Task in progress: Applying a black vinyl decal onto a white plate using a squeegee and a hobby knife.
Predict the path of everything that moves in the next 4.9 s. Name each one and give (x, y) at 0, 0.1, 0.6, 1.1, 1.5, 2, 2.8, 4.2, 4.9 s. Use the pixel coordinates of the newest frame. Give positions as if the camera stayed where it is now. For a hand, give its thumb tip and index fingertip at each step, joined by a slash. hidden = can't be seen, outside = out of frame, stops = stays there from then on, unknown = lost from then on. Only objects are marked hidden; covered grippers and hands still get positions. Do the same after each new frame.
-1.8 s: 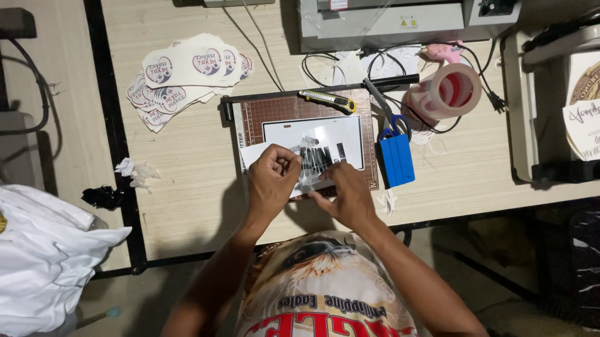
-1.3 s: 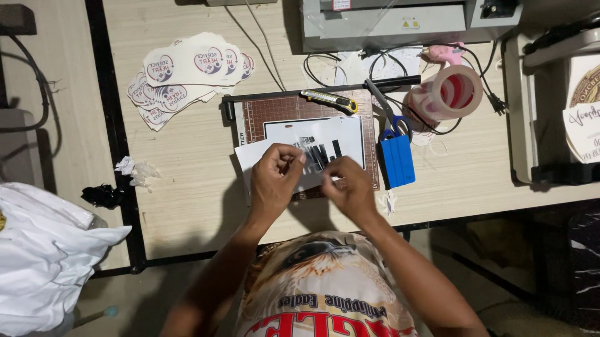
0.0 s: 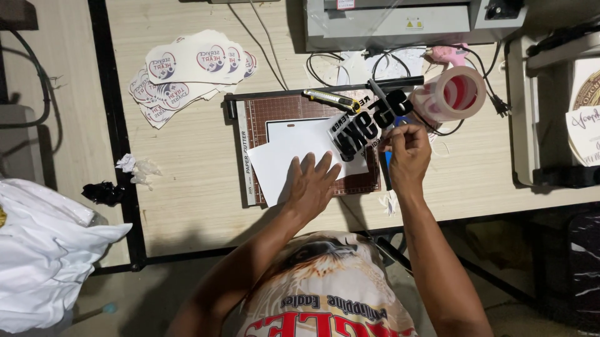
black lettering decal on clear transfer tape: (368, 124) (368, 124) (367, 123) (368, 122) (368, 121) (367, 120) (312, 163) (303, 169) (302, 170)
left hand: (333, 190)/(338, 164) (333, 190)/(338, 165) (334, 189)/(338, 164) (335, 188)/(337, 167) (334, 188)/(336, 168) (334, 188)/(338, 167) (276, 160)/(282, 166) (259, 175)/(256, 178) (256, 175)/(250, 178)
right hand: (397, 127)/(397, 131) (397, 128)/(397, 131) (393, 128)/(394, 129) (392, 133)/(394, 134) (393, 131)/(397, 132) (390, 129)/(393, 129) (333, 177)/(334, 174) (390, 171)/(417, 157) (401, 156)/(399, 157)

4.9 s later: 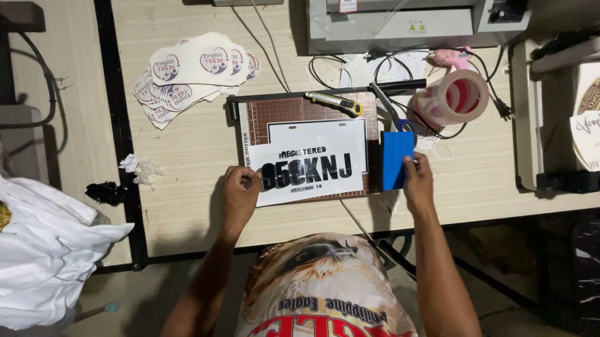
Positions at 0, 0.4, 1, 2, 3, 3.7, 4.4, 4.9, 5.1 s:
blue squeegee: (397, 160) (403, 166) (392, 185) (369, 153) (352, 172) (352, 168) (367, 162) (363, 157) (359, 165)
white plate with black border: (316, 133) (316, 133) (316, 133) (308, 120) (313, 117) stops
yellow and black hobby knife: (335, 101) (335, 101) (335, 101) (321, 73) (321, 63) stops
left hand: (260, 174)/(254, 177) (259, 177)/(252, 174) (329, 204)/(340, 194) (332, 202)/(338, 195) (325, 211)/(337, 192) (327, 209)/(338, 191) (341, 204)/(345, 178) stops
right hand: (405, 156)/(403, 158) (416, 162)/(413, 161) (401, 176)/(397, 173) (369, 138)/(370, 134) (352, 180)/(355, 153) (352, 179)/(354, 151) (360, 169)/(375, 144) (357, 164)/(368, 139) (357, 169)/(365, 145)

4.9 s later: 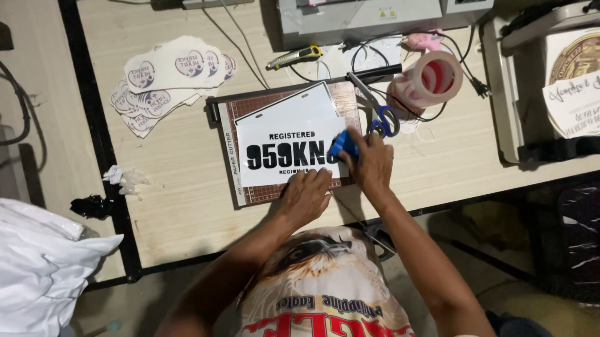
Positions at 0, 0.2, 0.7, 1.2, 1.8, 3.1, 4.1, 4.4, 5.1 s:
blue squeegee: (343, 146) (339, 155) (336, 145) (334, 145) (334, 156) (347, 154) (394, 157) stops
left hand: (329, 198)/(329, 173) (329, 195)/(329, 171) (330, 196)/(327, 176) (327, 196)/(326, 171) (328, 197)/(328, 176) (328, 196)/(327, 175) (245, 186)/(232, 172) (244, 179)/(230, 160) (256, 164)/(236, 146)
right hand: (341, 154)/(349, 129) (341, 160)/(347, 134) (339, 154)/(341, 129) (338, 154)/(342, 130) (339, 162)/(340, 137) (349, 160)/(358, 137) (306, 188)/(303, 172) (284, 201)/(275, 186) (291, 203)/(277, 192)

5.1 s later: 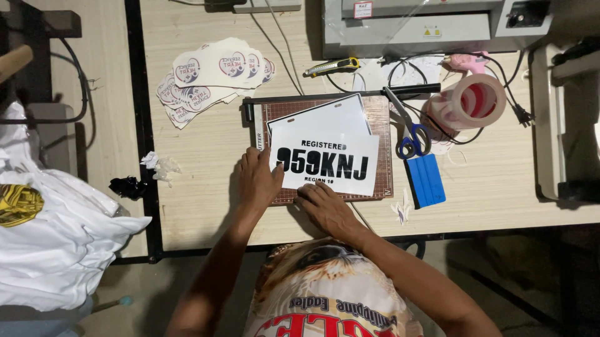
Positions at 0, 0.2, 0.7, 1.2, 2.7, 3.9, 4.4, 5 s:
black lettering decal on clear transfer tape: (322, 164) (323, 164) (326, 165) (334, 162) (354, 143) (374, 123) (381, 119) (382, 117)
white backing sheet: (323, 162) (324, 162) (327, 163) (337, 160) (317, 149) (304, 145) (305, 142) (302, 140)
left hand: (281, 169)/(264, 149) (282, 165)/(268, 155) (274, 184)/(274, 174) (293, 186)/(298, 185) (270, 170)/(273, 169) (255, 167)/(258, 167) (252, 167)/(254, 165) (249, 165)/(252, 165)
right hand: (311, 212)/(298, 198) (311, 211)/(298, 198) (305, 202)/(302, 188) (303, 187)/(307, 180) (396, 131)/(394, 135) (432, 113)/(426, 119) (449, 107)/(443, 114) (443, 106)/(436, 109)

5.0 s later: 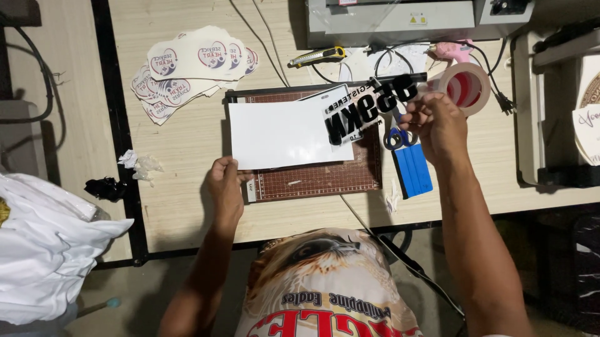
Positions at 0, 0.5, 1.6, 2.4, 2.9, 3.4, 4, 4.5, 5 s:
black lettering decal on clear transfer tape: (368, 110) (354, 116) (344, 130) (351, 132) stops
white backing sheet: (288, 134) (283, 128) (285, 120) (299, 123) (299, 125) (306, 122) (299, 126) (299, 128) (307, 139)
left hand: (234, 162)/(237, 161) (227, 147)/(238, 139) (274, 138)/(295, 128) (322, 159)/(314, 152) (323, 165)/(319, 162) (317, 163)/(314, 152) (320, 163)/(316, 155) (328, 164)/(321, 154) (326, 168)/(317, 171)
right hand: (429, 97)/(422, 100) (402, 112)/(391, 119) (346, 158)/(341, 152) (341, 159)/(338, 154) (339, 163)/(338, 159) (355, 158)/(348, 157) (346, 162)/(343, 154) (341, 165)/(340, 160) (346, 162)/(342, 158)

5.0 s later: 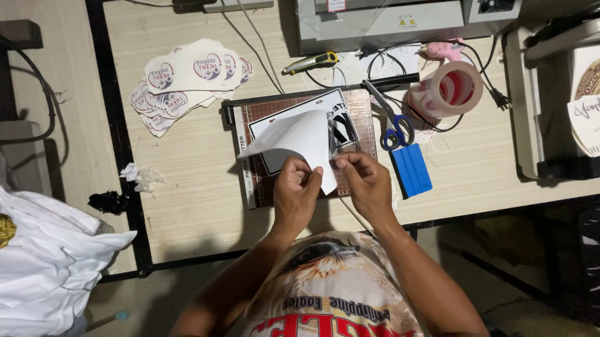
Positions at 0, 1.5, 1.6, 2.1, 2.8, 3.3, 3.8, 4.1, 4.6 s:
black lettering decal on clear transfer tape: (342, 129) (344, 127) (346, 126) (367, 132) (432, 133) (451, 148) (436, 158) (376, 157) (317, 166)
white backing sheet: (300, 142) (303, 148) (303, 147) (302, 151) (191, 123) (262, 139) (284, 170) (272, 160) (294, 191)
left hand: (321, 170)/(311, 173) (308, 166)/(305, 164) (305, 166)/(303, 162) (283, 168)/(285, 158) (168, 161)/(165, 130) (230, 163)/(237, 149) (257, 149)/(253, 132) (248, 167)/(238, 158) (243, 188)/(265, 175)
right hand: (340, 163)/(336, 159) (367, 153)/(361, 153) (370, 151)/(364, 152) (402, 138)/(394, 141) (480, 142)/(466, 146) (499, 164)/(487, 161) (480, 173)/(468, 180) (415, 166)/(406, 171) (337, 201)/(341, 187)

